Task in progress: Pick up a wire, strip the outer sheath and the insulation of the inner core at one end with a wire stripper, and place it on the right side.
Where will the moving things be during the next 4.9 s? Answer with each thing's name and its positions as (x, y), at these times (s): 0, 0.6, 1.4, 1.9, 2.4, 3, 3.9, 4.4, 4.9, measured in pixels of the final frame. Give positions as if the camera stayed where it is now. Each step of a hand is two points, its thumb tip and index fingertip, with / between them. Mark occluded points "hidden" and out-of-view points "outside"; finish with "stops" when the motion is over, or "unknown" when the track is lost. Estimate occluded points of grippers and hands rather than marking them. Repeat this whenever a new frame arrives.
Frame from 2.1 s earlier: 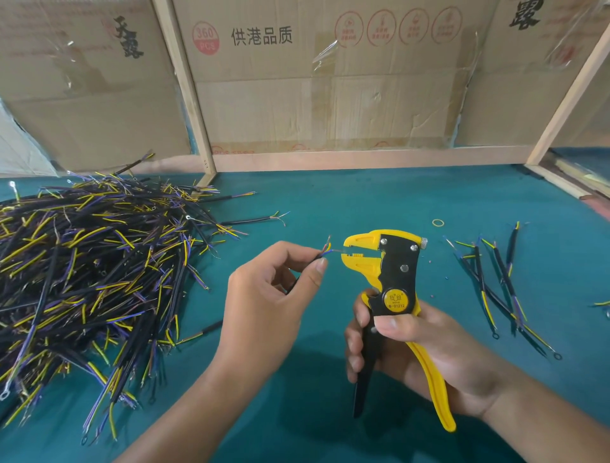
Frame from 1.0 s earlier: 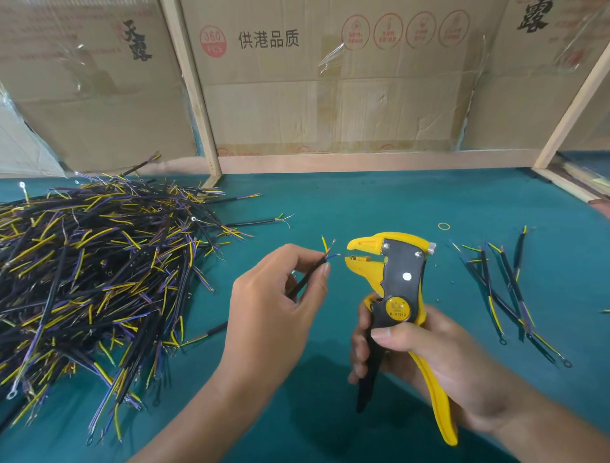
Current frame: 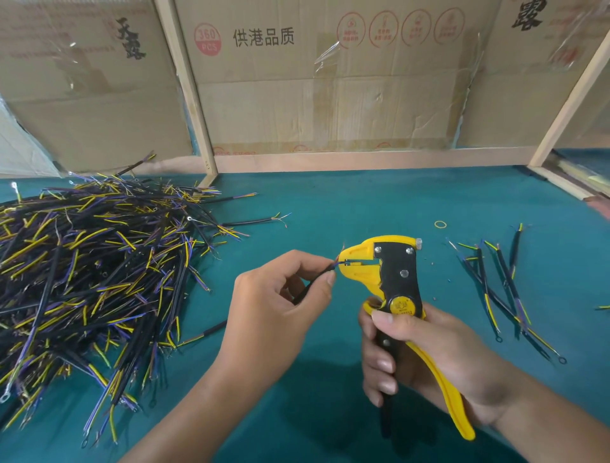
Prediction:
yellow and black wire stripper: (401, 305) (412, 296) (432, 281) (416, 299) (413, 308) (419, 298) (412, 283) (404, 290) (414, 283)
black sheathed wire with colored cores: (304, 291) (304, 286) (284, 270) (294, 271) (299, 275) (297, 276) (316, 285) (330, 297) (332, 297)
left hand: (330, 277)/(336, 271) (330, 276)/(337, 266) (313, 264)/(326, 255) (318, 268)/(334, 262) (324, 270)/(340, 269) (327, 277)/(329, 270) (338, 284)/(338, 282) (343, 296)/(352, 292) (339, 295)/(348, 293)
right hand: (366, 320)/(369, 341) (380, 307)/(380, 327) (412, 299)/(381, 303) outside (393, 319)/(368, 325) (395, 314)/(376, 331) (379, 300)/(366, 304) (373, 298)/(360, 310) (373, 294)/(383, 307)

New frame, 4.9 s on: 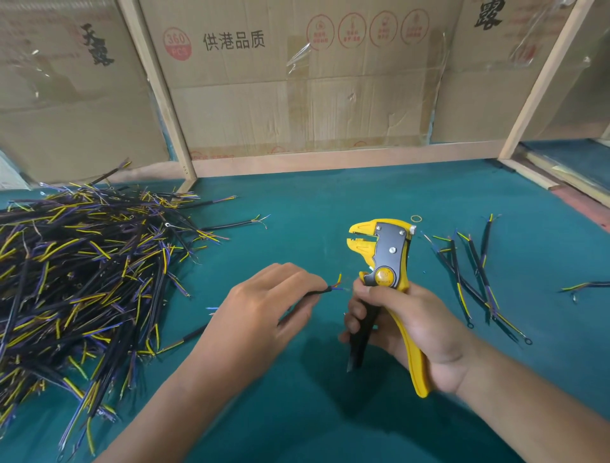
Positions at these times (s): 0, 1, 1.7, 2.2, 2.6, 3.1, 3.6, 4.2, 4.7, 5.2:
yellow and black wire stripper: (385, 277) (387, 274) (362, 338) (369, 280) (371, 277) (367, 280) (372, 282) (386, 266) (381, 274) (373, 291)
black sheathed wire with colored cores: (305, 295) (316, 288) (458, 252) (472, 269) stops
black sheathed wire with colored cores: (197, 332) (197, 332) (197, 332) (197, 332) (244, 292) (281, 272) (312, 300) (292, 274) (292, 270) (275, 266)
left hand: (314, 293)/(322, 290) (314, 286)/(321, 282) (463, 222)/(447, 233) (241, 285)/(222, 290) (258, 260)/(247, 275) (267, 279)/(279, 258) (316, 302)/(310, 304) (304, 274)/(308, 273) (293, 276)/(295, 269) (283, 268)/(293, 267)
right hand: (346, 289)/(356, 301) (354, 291)/(361, 303) (331, 333)/(326, 341) (358, 306)/(340, 290) (359, 298)/(340, 284) (349, 298)/(330, 295) (346, 315)/(331, 299) (356, 291)/(344, 278) (360, 297)/(333, 292) (358, 318)/(334, 316)

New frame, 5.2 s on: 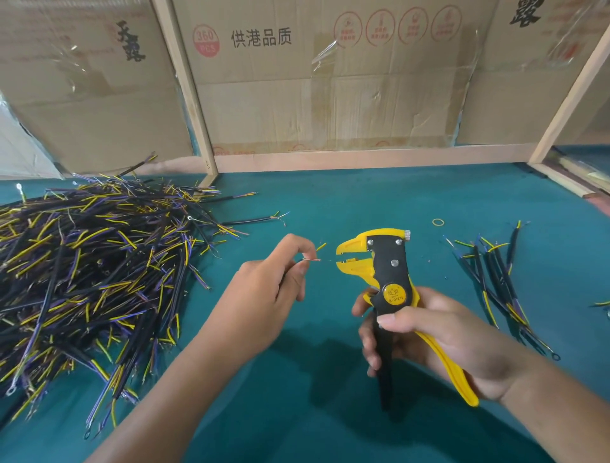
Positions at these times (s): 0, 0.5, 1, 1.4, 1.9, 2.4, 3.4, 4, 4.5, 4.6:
yellow and black wire stripper: (394, 294) (392, 300) (391, 301) (393, 302) (392, 302) (395, 302) (394, 309) stops
black sheathed wire with colored cores: (303, 264) (298, 268) (304, 272) (301, 277) (303, 277) (304, 275) (314, 269) stops
left hand: (302, 266)/(313, 266) (311, 267)/(319, 265) (318, 270)/(325, 268) (321, 270)/(321, 271) (321, 273)/(324, 273) (322, 272)/(323, 273) (318, 265)/(320, 272) (315, 269)/(314, 273) (317, 269)/(319, 274) (318, 268)/(319, 275)
right hand: (377, 320)/(353, 316) (372, 326)/(349, 320) (370, 327)/(352, 329) (365, 326)/(351, 327) (366, 326)/(353, 329) (364, 324)/(355, 331) (365, 340)/(365, 347) (371, 335)/(352, 338) (366, 335)/(385, 344) (367, 335)/(384, 344)

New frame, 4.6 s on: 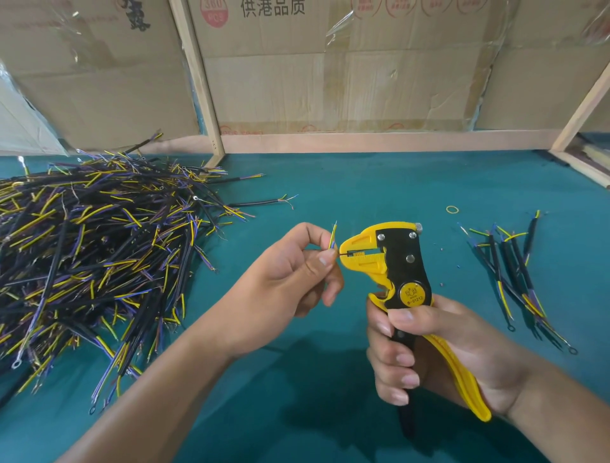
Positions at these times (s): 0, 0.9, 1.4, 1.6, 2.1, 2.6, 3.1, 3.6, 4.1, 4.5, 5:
yellow and black wire stripper: (412, 295) (419, 287) (475, 239) (437, 255) (409, 292) (405, 301) (402, 303) (405, 304) (410, 296) (408, 297) (443, 253)
black sheathed wire with colored cores: (328, 252) (332, 252) (289, 237) (306, 257) (316, 268) (316, 271) (324, 270) (327, 270) (325, 271) (322, 274) (292, 258)
left hand: (330, 251)/(330, 258) (328, 247)/(330, 261) (287, 228)/(284, 242) (308, 254)/(307, 258) (317, 265)/(313, 272) (319, 269)/(315, 275) (324, 264)/(323, 272) (327, 261)/(328, 272) (327, 255)/(327, 264) (327, 254)/(326, 261) (294, 237)/(295, 247)
right hand: (381, 321)/(397, 331) (381, 315)/(416, 334) (437, 251)/(441, 271) (412, 271)/(395, 279) (390, 314)/(375, 326) (389, 328)/(374, 338) (378, 327)/(376, 342) (373, 323)/(387, 346) (372, 317)/(408, 343) (370, 319)/(409, 345) (402, 257)/(418, 286)

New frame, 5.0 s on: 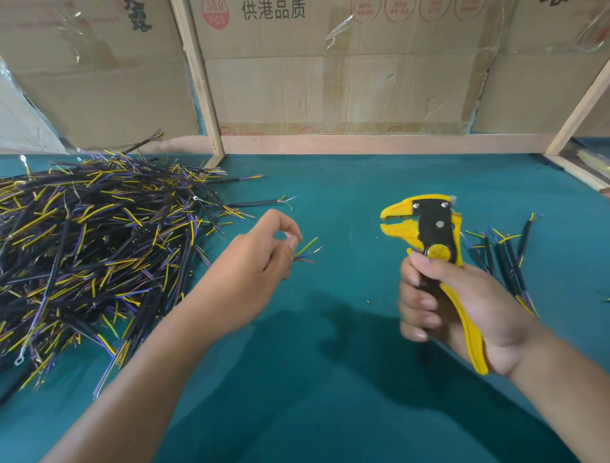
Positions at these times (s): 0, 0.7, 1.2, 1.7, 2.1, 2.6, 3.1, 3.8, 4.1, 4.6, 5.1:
yellow and black wire stripper: (438, 254) (394, 277) (388, 306) (387, 311) (382, 287) (380, 287) (378, 287) (377, 287) (377, 288) (378, 291) (386, 293)
black sheathed wire with colored cores: (292, 258) (291, 277) (477, 252) (505, 276) stops
black sheathed wire with colored cores: hidden hidden hidden hidden hidden hidden (256, 248) (297, 272) (295, 266) (315, 261) (327, 266)
left hand: (294, 238)/(295, 247) (309, 246)/(323, 242) (468, 201)/(470, 213) (459, 220)/(454, 221) (199, 230)/(175, 235) (193, 247)/(185, 252) (255, 211)/(252, 223) (303, 240)/(295, 250) (289, 232)/(288, 240) (298, 237)/(302, 248) (309, 243)/(314, 253)
right hand: (398, 258)/(414, 286) (378, 284)/(356, 296) (366, 303)/(352, 312) (295, 283)/(280, 298) (363, 299)/(345, 307) (366, 298)/(343, 308) (363, 302)/(341, 314) (361, 302)/(340, 314) (355, 302)/(340, 313) (357, 316)/(342, 321) (355, 319)/(353, 321)

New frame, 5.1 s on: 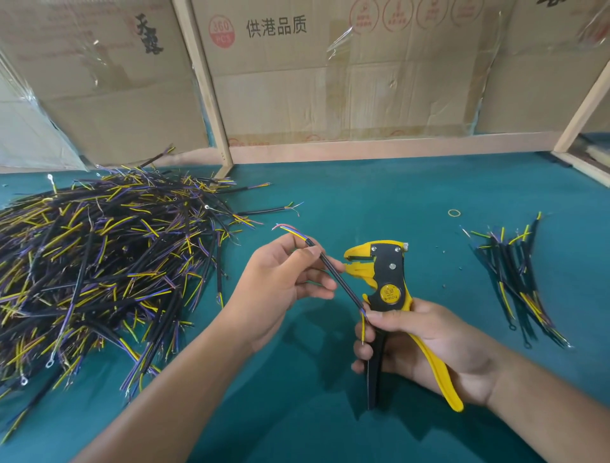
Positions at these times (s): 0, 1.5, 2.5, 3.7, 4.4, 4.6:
yellow and black wire stripper: (390, 294) (402, 285) (404, 291) (396, 295) stops
black sheathed wire with colored cores: (333, 270) (351, 294) (294, 255) (315, 262) (323, 262) (324, 261)
left hand: (315, 248)/(319, 257) (374, 302)/(356, 292) (319, 256)/(311, 256) (323, 266)/(328, 271) (328, 267)/(329, 264) (328, 267)/(329, 263)
right hand: (360, 320)/(358, 322) (369, 307)/(363, 309) (378, 316)/(375, 321) (371, 319)/(367, 324) (373, 324)/(367, 329) (376, 326)/(366, 330)

